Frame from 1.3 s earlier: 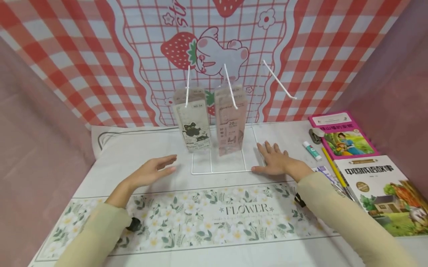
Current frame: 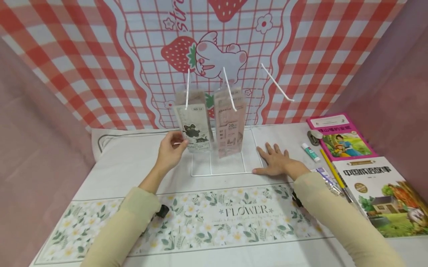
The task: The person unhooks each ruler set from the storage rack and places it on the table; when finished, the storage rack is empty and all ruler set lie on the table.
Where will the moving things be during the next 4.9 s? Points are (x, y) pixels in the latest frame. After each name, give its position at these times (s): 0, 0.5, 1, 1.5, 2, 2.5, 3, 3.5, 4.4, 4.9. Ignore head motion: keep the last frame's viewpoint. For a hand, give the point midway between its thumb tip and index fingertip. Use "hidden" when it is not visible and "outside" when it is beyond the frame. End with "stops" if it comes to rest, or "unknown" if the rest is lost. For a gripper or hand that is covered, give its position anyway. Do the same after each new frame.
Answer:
white cat ruler set: (194, 128) (194, 130) (193, 136) (193, 140) (184, 141) (147, 151) (129, 158) (123, 152) (128, 145) (128, 145)
left hand: (186, 138) (187, 143) (186, 147) (185, 153) (178, 156) (138, 161) (118, 162) (105, 157) (156, 131) (184, 132)

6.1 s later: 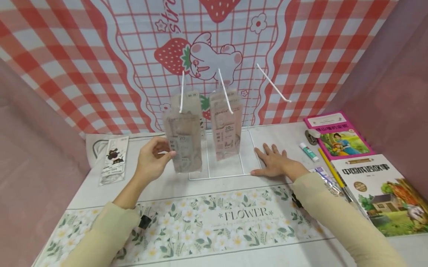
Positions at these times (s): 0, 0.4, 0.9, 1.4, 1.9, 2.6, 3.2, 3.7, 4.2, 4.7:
pink ruler set: (184, 142) (171, 145) (150, 157) (145, 156) (146, 157) (148, 147) stops
white cat ruler set: (190, 102) (190, 102) (190, 102) (190, 102) (190, 102) (190, 102) (190, 117) (193, 125) (190, 144) (185, 150)
left hand: (173, 148) (161, 151) (140, 154) (135, 152) (131, 152) (168, 130) (186, 123) (184, 130) (181, 147) (176, 158)

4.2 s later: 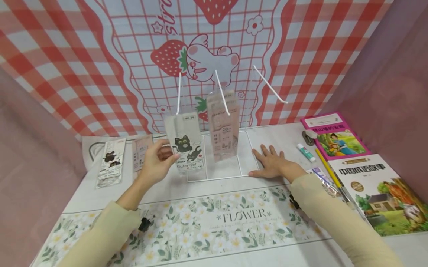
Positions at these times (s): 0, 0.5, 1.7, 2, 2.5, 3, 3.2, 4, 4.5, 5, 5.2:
white cat ruler set: (186, 145) (182, 151) (171, 153) (172, 155) (174, 156) (180, 163) stops
pink ruler set: (224, 131) (224, 131) (224, 131) (224, 131) (224, 131) (224, 131) (224, 131) (226, 136) (230, 151) (203, 169) (178, 179)
left hand: (178, 149) (174, 160) (161, 149) (159, 149) (160, 149) (192, 149) (206, 147) (214, 130) (214, 139) (186, 144) (163, 153)

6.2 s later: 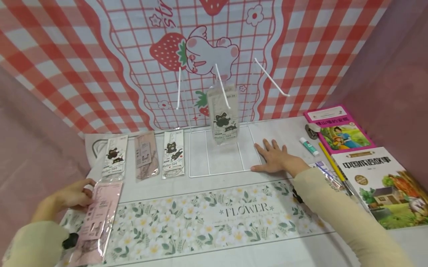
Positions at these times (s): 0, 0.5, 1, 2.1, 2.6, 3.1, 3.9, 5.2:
pink ruler set: (97, 222) (95, 221) (99, 211) stops
white cat ruler set: (224, 117) (224, 117) (224, 117) (224, 118) (226, 123) (229, 140) (210, 158) (143, 215)
left hand: (96, 195) (94, 191) (134, 158) (210, 105) (212, 103) (214, 118) (192, 132) (137, 182)

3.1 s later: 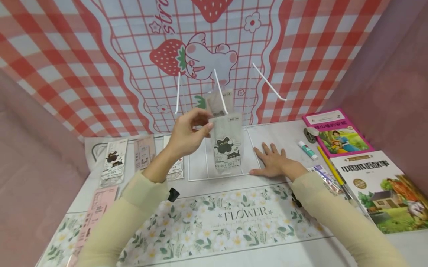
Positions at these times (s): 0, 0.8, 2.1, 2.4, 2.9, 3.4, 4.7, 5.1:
white cat ruler set: (227, 144) (207, 161) (141, 218) (142, 220) (143, 230) stops
white cat ruler set: (221, 102) (221, 102) (221, 102) (221, 102) (221, 102) (221, 102) (223, 126) (223, 137)
left hand: (212, 122) (191, 136) (136, 185) (134, 182) (149, 160) (199, 119) (213, 108) (215, 119)

